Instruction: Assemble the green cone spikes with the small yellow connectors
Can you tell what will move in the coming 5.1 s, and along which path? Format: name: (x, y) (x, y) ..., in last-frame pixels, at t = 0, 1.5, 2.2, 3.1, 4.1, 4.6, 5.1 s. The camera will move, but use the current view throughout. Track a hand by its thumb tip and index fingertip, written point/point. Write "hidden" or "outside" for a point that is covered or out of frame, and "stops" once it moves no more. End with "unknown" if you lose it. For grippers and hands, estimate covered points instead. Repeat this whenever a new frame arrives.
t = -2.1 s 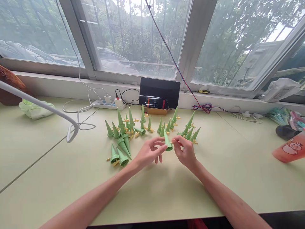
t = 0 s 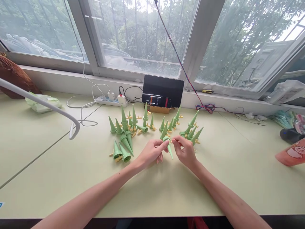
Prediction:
left hand: (170, 141)/(168, 152) (168, 144)/(173, 140) (165, 135)/(163, 145) (171, 142)/(163, 152) (168, 139)/(166, 140) (170, 140)/(166, 154) (173, 147)/(166, 148)

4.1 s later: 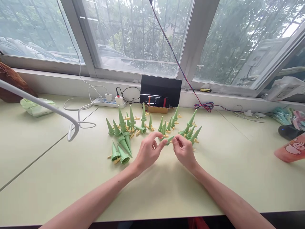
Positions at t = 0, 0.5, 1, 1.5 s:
green cone spike with yellow connector: (169, 140) (166, 144) (167, 148) (168, 142)
left hand: (166, 140)/(165, 140) (168, 140)/(165, 155) (172, 147)/(165, 148) (169, 146)/(169, 144)

